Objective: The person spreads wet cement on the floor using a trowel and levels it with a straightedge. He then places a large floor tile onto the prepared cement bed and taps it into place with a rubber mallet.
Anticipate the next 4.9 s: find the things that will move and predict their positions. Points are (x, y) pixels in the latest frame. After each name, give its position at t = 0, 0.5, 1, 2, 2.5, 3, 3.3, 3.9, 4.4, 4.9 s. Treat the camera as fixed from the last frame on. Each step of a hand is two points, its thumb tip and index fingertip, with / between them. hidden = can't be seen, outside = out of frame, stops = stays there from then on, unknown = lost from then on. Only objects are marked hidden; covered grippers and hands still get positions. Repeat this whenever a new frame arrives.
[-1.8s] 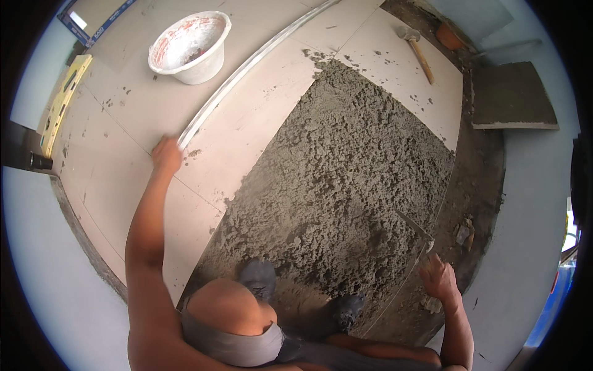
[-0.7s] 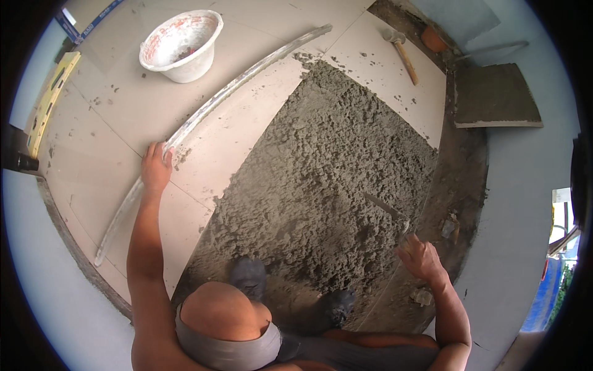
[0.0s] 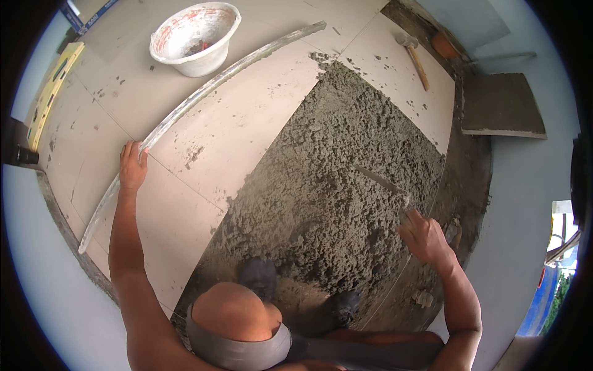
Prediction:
long metal straightedge: (193, 99) (208, 109) (197, 98) (229, 110) (245, 103) (264, 127) (273, 151) (288, 109) (296, 95) (287, 85)
wooden-handled trowel: (394, 189) (387, 162) (384, 167) (265, 85) (294, 54) (304, 88) (307, 120) (335, 78) (348, 62) (333, 53)
left hand: (145, 150)/(140, 143) (149, 160)/(143, 152) (132, 152)/(137, 135) (156, 163)/(150, 148) (146, 159)/(143, 149) (147, 173)/(146, 162) (147, 188)/(146, 177) (167, 143)/(166, 132) (186, 122)/(185, 111) (172, 121)/(172, 110)
right hand: (402, 230)/(413, 222) (396, 210)/(408, 204) (391, 213)/(404, 208) (283, 107)/(285, 101) (299, 84)/(306, 79) (313, 119)/(320, 113) (319, 149)/(326, 143) (342, 106)/(348, 101) (353, 92)/(358, 88) (344, 80)/(346, 75)

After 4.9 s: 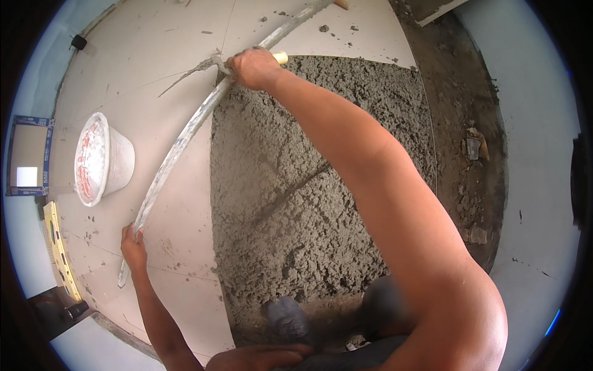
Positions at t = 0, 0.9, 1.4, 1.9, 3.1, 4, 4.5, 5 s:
long metal straightedge: (190, 132) (244, 169) (267, 209) (222, 196) (193, 184) (273, 227) (282, 248) (207, 175)
wooden-handled trowel: (204, 65) (277, 102) (298, 164) (279, 95) (240, 96) (300, 181) (302, 223) (234, 98)
left hand: (138, 231)/(132, 223) (164, 247)/(158, 237) (172, 275)/(166, 266) (172, 254)/(165, 245) (149, 239)/(142, 231) (181, 291)/(174, 281) (179, 297)/(172, 288) (156, 256)/(149, 248)
right hand: (235, 79)/(236, 70) (303, 130)/(306, 117) (317, 172)/(326, 164) (305, 125)/(307, 99) (271, 119)/(273, 97) (323, 205)/(332, 192) (327, 226)/(336, 214) (261, 119)/(265, 108)

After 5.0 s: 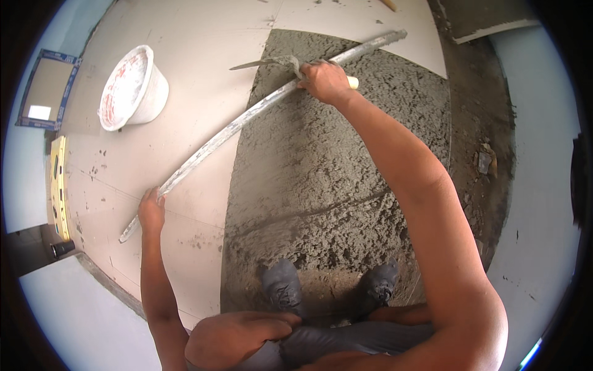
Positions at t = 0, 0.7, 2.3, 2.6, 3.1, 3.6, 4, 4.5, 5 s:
long metal straightedge: (237, 124) (230, 181) (255, 170) (251, 173) (247, 175) (255, 158) (255, 157) (283, 128) (292, 115)
wooden-handled trowel: (280, 61) (251, 121) (327, 248) (352, 187) (350, 188) (406, 189) (412, 229) (401, 248) (375, 227)
left hand: (162, 198)/(157, 189) (163, 251)/(158, 243) (207, 223)/(201, 211) (204, 225)/(198, 215) (204, 223)/(198, 213) (199, 219)/(193, 213) (196, 219)/(190, 215) (193, 219)/(188, 215) (190, 219)/(186, 216)
right hand: (301, 85)/(305, 76) (284, 142)/(288, 128) (347, 269)/(345, 268) (370, 215)/(376, 210) (379, 226)/(382, 215) (425, 218)/(427, 212) (429, 255)/(431, 250) (412, 266)/(407, 278) (390, 240)/(384, 250)

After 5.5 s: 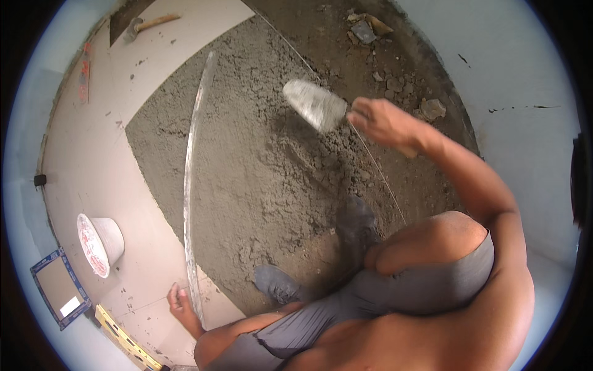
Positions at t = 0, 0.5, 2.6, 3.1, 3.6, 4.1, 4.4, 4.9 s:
wooden-handled trowel: (322, 109) (286, 49) hidden hidden hidden hidden hidden hidden
left hand: (183, 293)/(177, 288) (192, 314)/(183, 299) outside unknown
right hand: (352, 122)/(359, 124) (321, 116)/(325, 92) unknown

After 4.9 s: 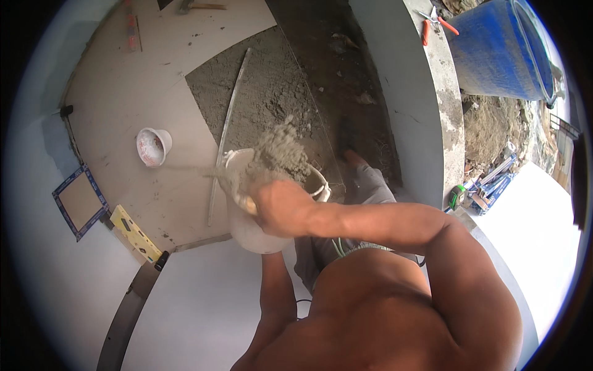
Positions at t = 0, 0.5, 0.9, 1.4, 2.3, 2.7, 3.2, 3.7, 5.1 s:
wooden-handled trowel: (211, 173) (209, 184) (328, 87) (554, 110) (533, 180) (347, 120) (299, 88) (301, 109) (323, 107)
beige cement bucket with wire handle: (271, 199) (266, 209) (328, 153) (476, 118) (449, 118) (449, 118) hidden hidden hidden
left hand: (252, 226)/(267, 222) (249, 246)/(264, 242) (259, 238)/(266, 238) (254, 211)/(255, 212) (215, 214)/(216, 214) (208, 208)/(206, 207) (246, 133)/(242, 124) (254, 146)/(251, 132) (245, 168)/(245, 154)
right hand: (262, 210)/(261, 195) (251, 269)/(258, 247) (339, 197)/(354, 182) (532, 135)/(529, 143) (482, 185)/(484, 187) (355, 155)/(363, 149) (314, 104)/(321, 99) (311, 118)/(320, 116) (332, 124)/(337, 122)

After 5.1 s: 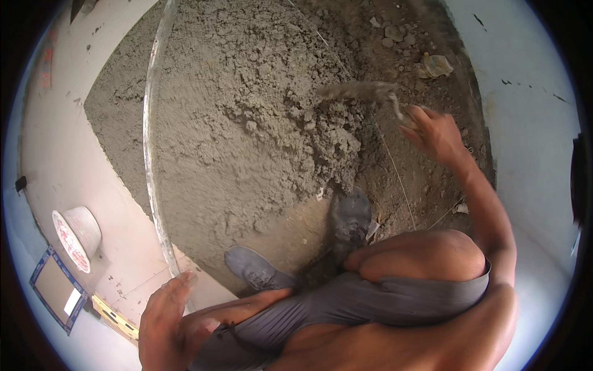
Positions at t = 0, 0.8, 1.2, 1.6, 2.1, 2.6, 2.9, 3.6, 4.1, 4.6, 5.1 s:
long metal straightedge: (148, 148) (148, 148) (148, 148) (148, 148) (148, 148) (148, 148) (148, 148) (148, 148) (165, 181) (162, 135) (154, 133)
wooden-handled trowel: (372, 92) (389, 115) (350, 125) (268, 4) (266, 82) (301, 4) (334, 74) (281, 219) (219, 189) (306, 46) (445, 24)
left hand: (205, 322)/(191, 282) (201, 323)/(182, 283) (216, 326)/(195, 286) (230, 326)/(204, 285) (238, 326)/(213, 280) (234, 335)/(203, 291) (232, 342)/(200, 300) (130, 295)/(112, 275) (183, 271)/(171, 264) (182, 259)/(173, 256) (174, 259)/(165, 255)
right hand: (404, 129)/(415, 121) (412, 145)/(420, 144) (394, 139)/(404, 125) (318, 19)/(331, 9) (313, 93)/(326, 80) (306, 18)/(327, 22) (371, 79)/(384, 105) (316, 222)/(327, 211) (263, 195)/(268, 174) (361, 117)/(364, 87) (456, 55)/(468, 53)

